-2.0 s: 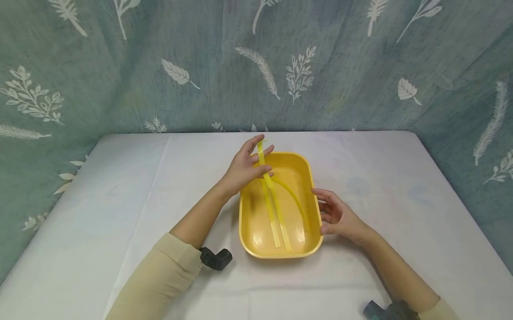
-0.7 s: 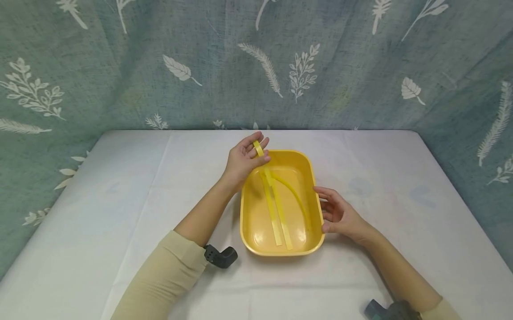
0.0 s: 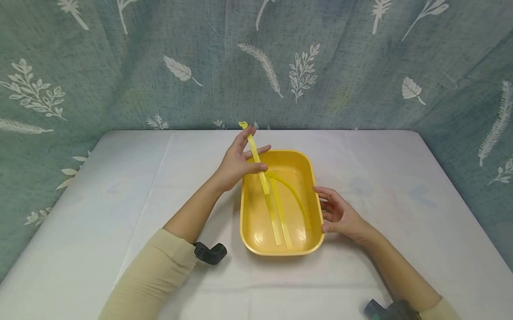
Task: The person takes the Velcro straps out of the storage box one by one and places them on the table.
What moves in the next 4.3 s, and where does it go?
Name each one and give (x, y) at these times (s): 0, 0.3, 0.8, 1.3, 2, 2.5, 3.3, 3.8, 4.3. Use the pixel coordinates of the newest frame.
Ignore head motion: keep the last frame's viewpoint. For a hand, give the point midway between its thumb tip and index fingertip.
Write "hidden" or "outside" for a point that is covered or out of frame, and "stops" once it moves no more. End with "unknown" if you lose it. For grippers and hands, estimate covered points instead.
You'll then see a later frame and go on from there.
yellow Velcro strap: (256, 157) (249, 156) (225, 159) (214, 173) (222, 188) (225, 191) (225, 191) (223, 183) (223, 183)
left hand: (250, 144) (242, 146) (222, 149) (212, 167) (219, 185) (218, 188) (219, 185) (227, 165) (248, 159)

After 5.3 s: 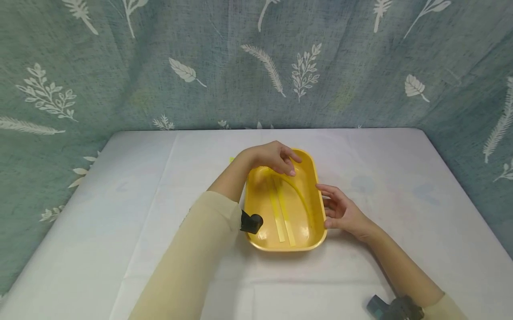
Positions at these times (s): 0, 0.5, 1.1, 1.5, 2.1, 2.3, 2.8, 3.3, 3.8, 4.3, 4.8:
yellow Velcro strap: (300, 194) (300, 194) (300, 192) (293, 189) (294, 179) (297, 175) (296, 168) (285, 161) (256, 151) (231, 150) (216, 156)
left hand: (287, 168) (286, 180) (288, 184) (291, 173) (295, 159) (295, 154) (294, 146) (282, 136) (252, 129) (225, 129) (210, 137)

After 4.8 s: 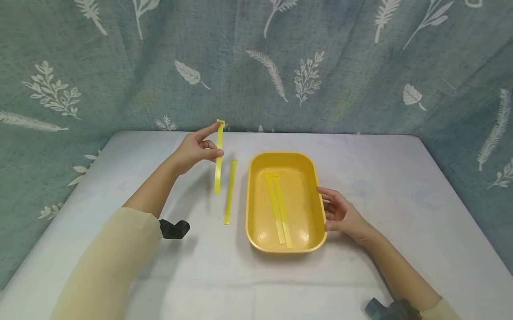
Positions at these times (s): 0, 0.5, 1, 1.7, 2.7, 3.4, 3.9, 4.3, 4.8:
yellow Velcro strap: (220, 157) (211, 172) (211, 183) (216, 188) stops
left hand: (213, 139) (205, 151) (206, 163) (209, 173) (212, 181) (215, 174) (227, 156) (242, 148) (267, 146)

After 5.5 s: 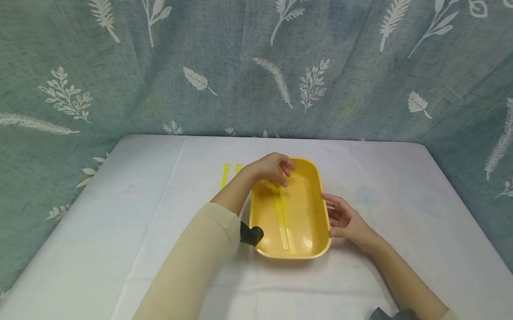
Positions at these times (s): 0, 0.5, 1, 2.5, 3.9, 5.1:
yellow Velcro strap: (287, 216) (290, 216) (299, 216) (302, 216) (310, 185) (296, 172)
yellow Velcro strap: (280, 214) (280, 214) (288, 215) (293, 212) stops
left hand: (281, 177) (279, 191) (293, 191) (294, 191) (307, 160) (292, 151)

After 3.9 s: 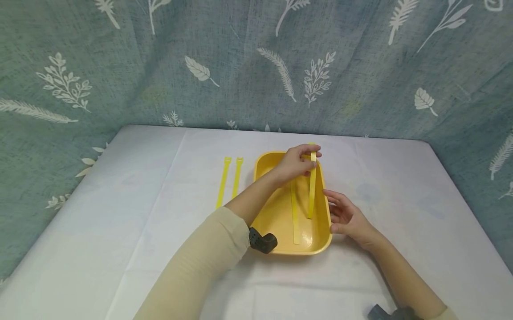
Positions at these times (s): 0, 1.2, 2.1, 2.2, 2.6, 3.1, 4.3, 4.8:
yellow Velcro strap: (313, 181) (299, 168) (245, 173) (240, 174) (219, 177) (201, 184) (206, 186) (207, 188)
left hand: (310, 156) (296, 146) (242, 152) (236, 153) (216, 156) (200, 164) (205, 171) (204, 174)

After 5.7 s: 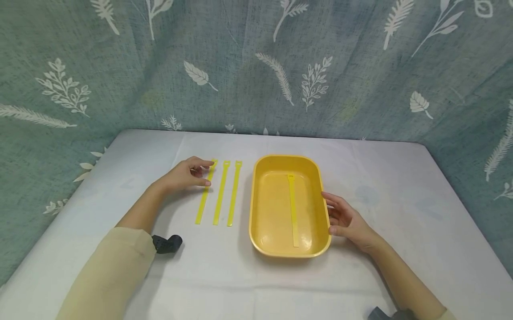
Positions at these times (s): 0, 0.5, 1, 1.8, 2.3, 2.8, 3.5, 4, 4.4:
yellow Velcro strap: (293, 210) (293, 210) (293, 210) (293, 210) (293, 210) (297, 210) (300, 213) (303, 205) (307, 202)
left hand: (204, 173) (217, 162) (238, 156) (277, 170) (282, 181) (290, 184) (291, 187) (294, 183) (298, 178)

